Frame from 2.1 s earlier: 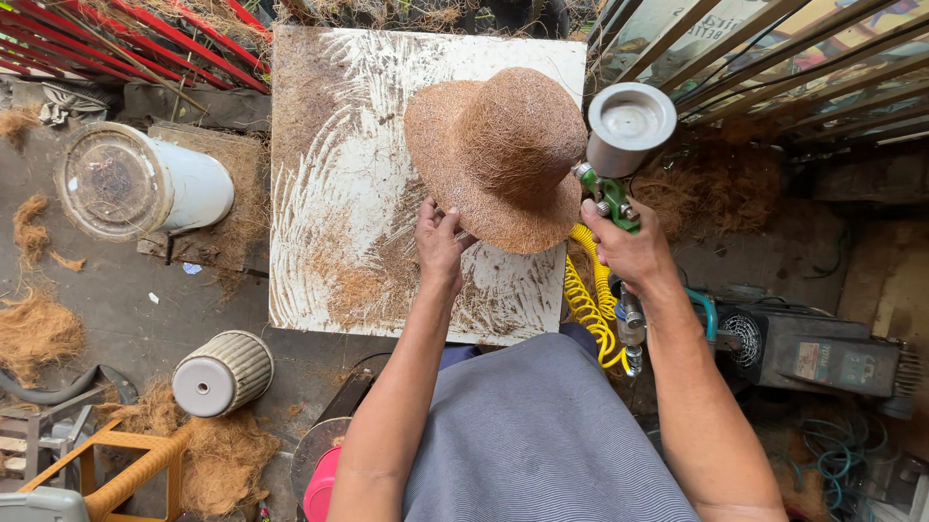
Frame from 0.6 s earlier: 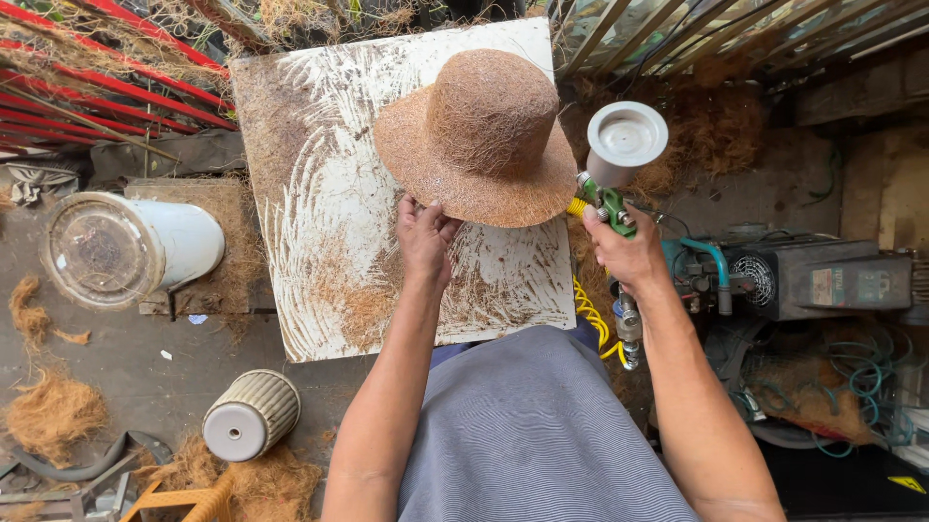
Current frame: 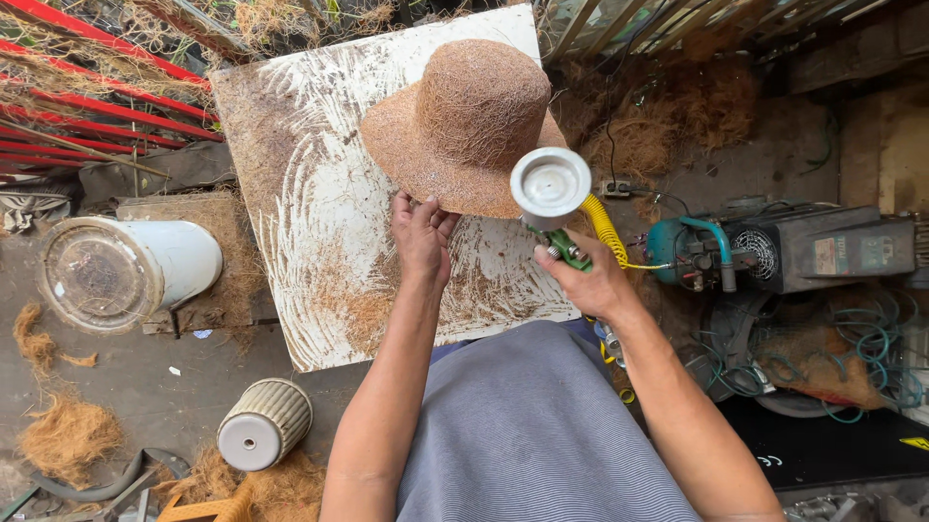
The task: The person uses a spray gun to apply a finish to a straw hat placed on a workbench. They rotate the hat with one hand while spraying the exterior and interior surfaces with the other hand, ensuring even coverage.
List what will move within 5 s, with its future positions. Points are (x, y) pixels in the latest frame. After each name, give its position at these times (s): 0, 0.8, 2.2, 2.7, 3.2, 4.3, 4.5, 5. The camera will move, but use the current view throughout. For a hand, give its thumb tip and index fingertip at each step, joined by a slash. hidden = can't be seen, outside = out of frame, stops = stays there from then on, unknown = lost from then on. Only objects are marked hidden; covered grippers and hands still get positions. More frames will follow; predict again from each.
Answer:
brown woven fiber hat: (467, 130) (469, 140) (471, 137) (460, 128) (455, 128) (466, 146) (461, 149) (451, 153)
green spray gun with silver cup: (553, 223) (603, 220) (621, 215) (618, 176) (633, 154) (572, 242) (521, 257) (501, 272)
left hand: (429, 200)/(414, 187) (429, 214)/(416, 201) (422, 215)/(409, 204) (390, 196)/(371, 190) (376, 200)/(362, 196) (381, 216)/(399, 204) (370, 213)/(399, 204) (366, 216)/(397, 211)
right hand: (541, 250)/(558, 268) (584, 246)/(595, 260) (598, 236)/(609, 249) (596, 202)/(613, 215) (622, 184)/(633, 197) (554, 270)/(571, 276) (508, 277)/(519, 286) (491, 293)/(501, 300)

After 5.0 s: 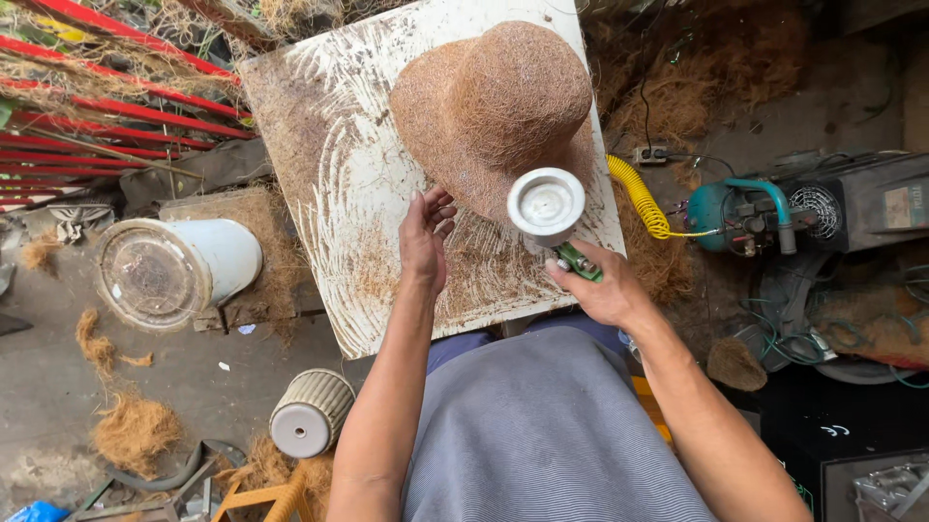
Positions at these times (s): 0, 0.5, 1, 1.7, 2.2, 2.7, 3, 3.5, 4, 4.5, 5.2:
brown woven fiber hat: (496, 120) (496, 126) (518, 115) (539, 111) (530, 111) (485, 130) (481, 135) (513, 95) (549, 141) (489, 130) (477, 122)
green spray gun with silver cup: (559, 242) (628, 180) (624, 127) (655, 105) (676, 100) (637, 124) (642, 115) (743, 176) (781, 221) (727, 201) (630, 167)
left hand: (413, 194)/(442, 188) (461, 195)/(447, 185) (504, 198)/(495, 183) (522, 211)/(523, 196) (509, 209)/(510, 196) (442, 203)/(432, 193) (436, 215)/(409, 193) (474, 147)/(481, 149) (505, 43)/(520, 45) (464, 105)/(468, 91) (413, 139)/(401, 122)
right hand: (551, 265)/(560, 272) (598, 207)/(615, 225) (595, 163)/(612, 187) (613, 140)/(624, 168) (638, 137)/(646, 166) (610, 158)/(622, 184) (611, 145)/(626, 163) (693, 190)/(684, 193) (732, 228)/(720, 232) (681, 211)/(671, 215) (613, 189)/(625, 209)

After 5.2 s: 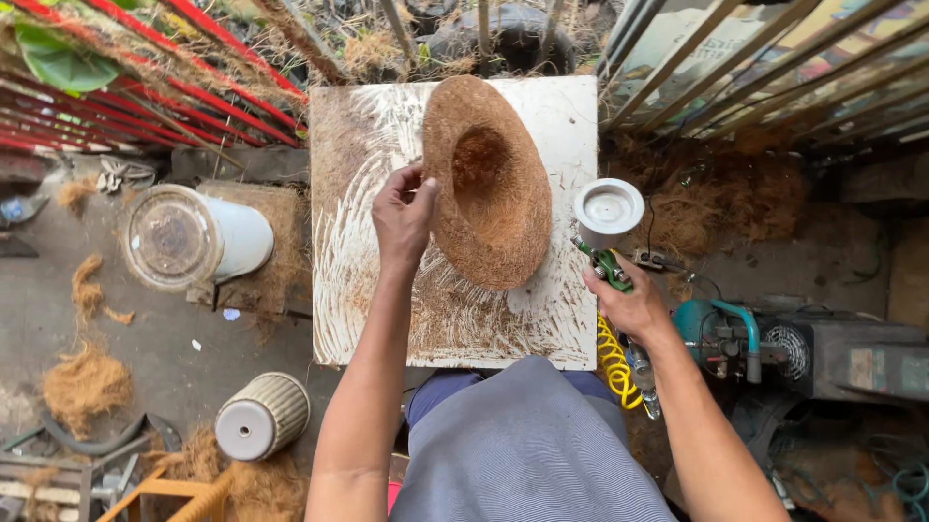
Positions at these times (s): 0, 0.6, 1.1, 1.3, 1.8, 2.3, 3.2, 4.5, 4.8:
brown woven fiber hat: (486, 183) (469, 178) (457, 181) (453, 178) (452, 176) (451, 177) (446, 176) (462, 182) (464, 185)
green spray gun with silver cup: (605, 254) (544, 238) (552, 213) (557, 201) (556, 192) (541, 185) (527, 192) (514, 219) (513, 223)
left hand: (431, 181)/(427, 166) (432, 221)/(418, 191) (432, 233)/(420, 201) (432, 237)/(418, 203) (429, 231)/(415, 199) (428, 229)/(416, 196) (424, 228)/(413, 195) (421, 257)/(412, 233) (420, 264)/(410, 238)
right hand: (586, 268)/(595, 289) (535, 261)/(552, 272) (543, 234)/(559, 248) (550, 223)/(562, 237) (541, 213)/(552, 229) (525, 208)/(538, 224) (507, 214)/(523, 234) (510, 244)/(527, 255) (509, 243)/(526, 255)

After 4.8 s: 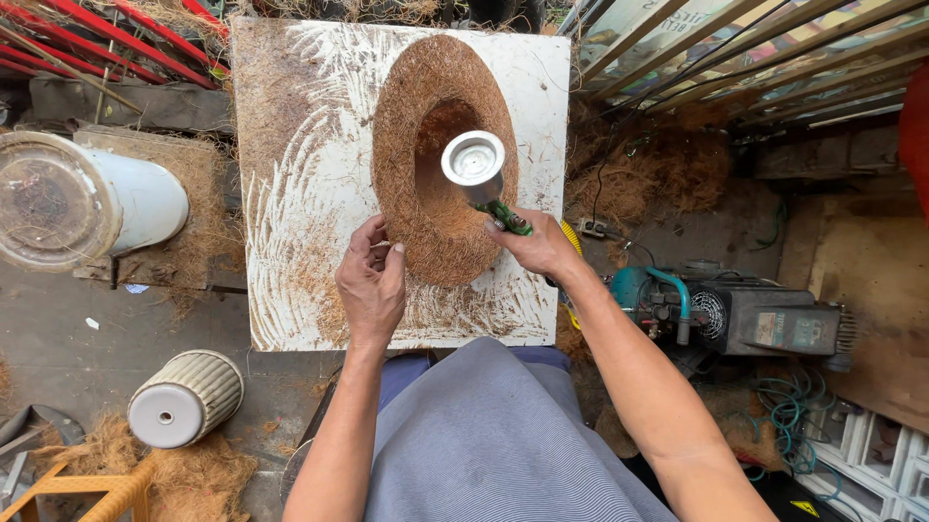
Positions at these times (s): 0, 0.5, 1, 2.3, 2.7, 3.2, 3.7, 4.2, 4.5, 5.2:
brown woven fiber hat: (443, 160) (444, 160) (447, 161) (447, 165) (448, 163) (445, 157) (426, 149) (389, 163) (377, 166) (377, 166)
green spray gun with silver cup: (493, 203) (507, 203) (494, 221) (541, 214) (545, 204) (558, 236) (552, 267) (542, 282) (547, 283) (584, 314)
left hand: (392, 250)/(380, 221) (397, 248)/(385, 217) (398, 246)/(388, 216) (399, 253)/(392, 222) (403, 248)/(394, 218) (391, 233)/(384, 202) (352, 217)/(339, 187) (305, 243)/(289, 226) (316, 224)/(303, 204) (449, 166)/(446, 176)
right hand: (489, 226)/(506, 239) (500, 236)/(516, 246) (500, 253)/(508, 260) (535, 244)/(549, 257) (531, 230)/(546, 244) (545, 261)/(553, 276) (536, 290)/(545, 305) (507, 288)/(511, 299) (518, 285)/(520, 286) (549, 314)/(545, 312)

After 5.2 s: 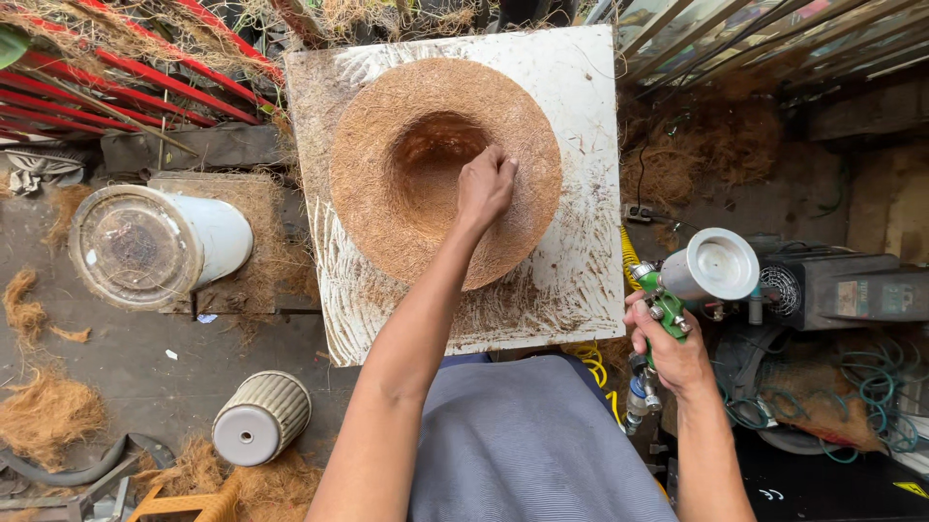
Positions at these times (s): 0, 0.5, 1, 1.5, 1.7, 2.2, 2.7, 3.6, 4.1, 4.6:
green spray gun with silver cup: (672, 297) (687, 297) (676, 305) (671, 328) (677, 332) (678, 317) (629, 309) (611, 280) (592, 290) (585, 296)
left hand: (514, 165)/(509, 175) (672, 161)/(678, 167) (572, 275)/(570, 259) (490, 138)/(486, 144) (483, 134)/(485, 138) (606, 283)/(592, 275) (415, 265)/(409, 257) (406, 272)/(390, 264) (411, 273)/(397, 270) (419, 272)/(404, 271)
right hand: (635, 301)/(629, 299) (649, 298)/(642, 294) (638, 305)/(631, 302) (631, 329)/(626, 324) (638, 331)/(632, 326) (639, 320)/(632, 315) (597, 317)/(595, 313) (591, 295)/(603, 316) (568, 307)/(584, 327) (564, 315)/(582, 333)

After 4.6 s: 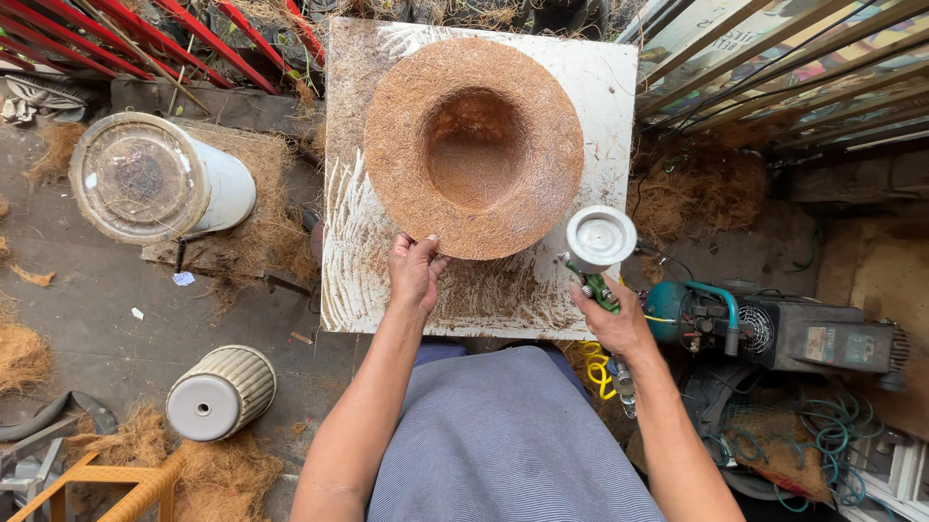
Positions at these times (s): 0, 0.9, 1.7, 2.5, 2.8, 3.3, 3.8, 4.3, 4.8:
brown woven fiber hat: (473, 148) (472, 150) (479, 149) (540, 127) (525, 134) (518, 138) (550, 148) stops
green spray gun with silver cup: (595, 277) (620, 268) (658, 255) (679, 263) (643, 249) (634, 241) (602, 224) (614, 217) (594, 218)
left hand: (434, 238)/(419, 235) (430, 243)/(415, 233) (397, 163)/(387, 150) (513, 194)/(493, 178) (510, 214)/(462, 212) (442, 170)/(428, 148) (485, 202)/(482, 175) stops
right hand: (573, 292)/(588, 312) (596, 284)/(605, 307) (628, 263)/(623, 266) (647, 268)/(640, 269) (614, 256)/(616, 277) (605, 252)/(607, 275) (586, 248)/(597, 264) (600, 238)/(608, 256) (582, 244)/(591, 264)

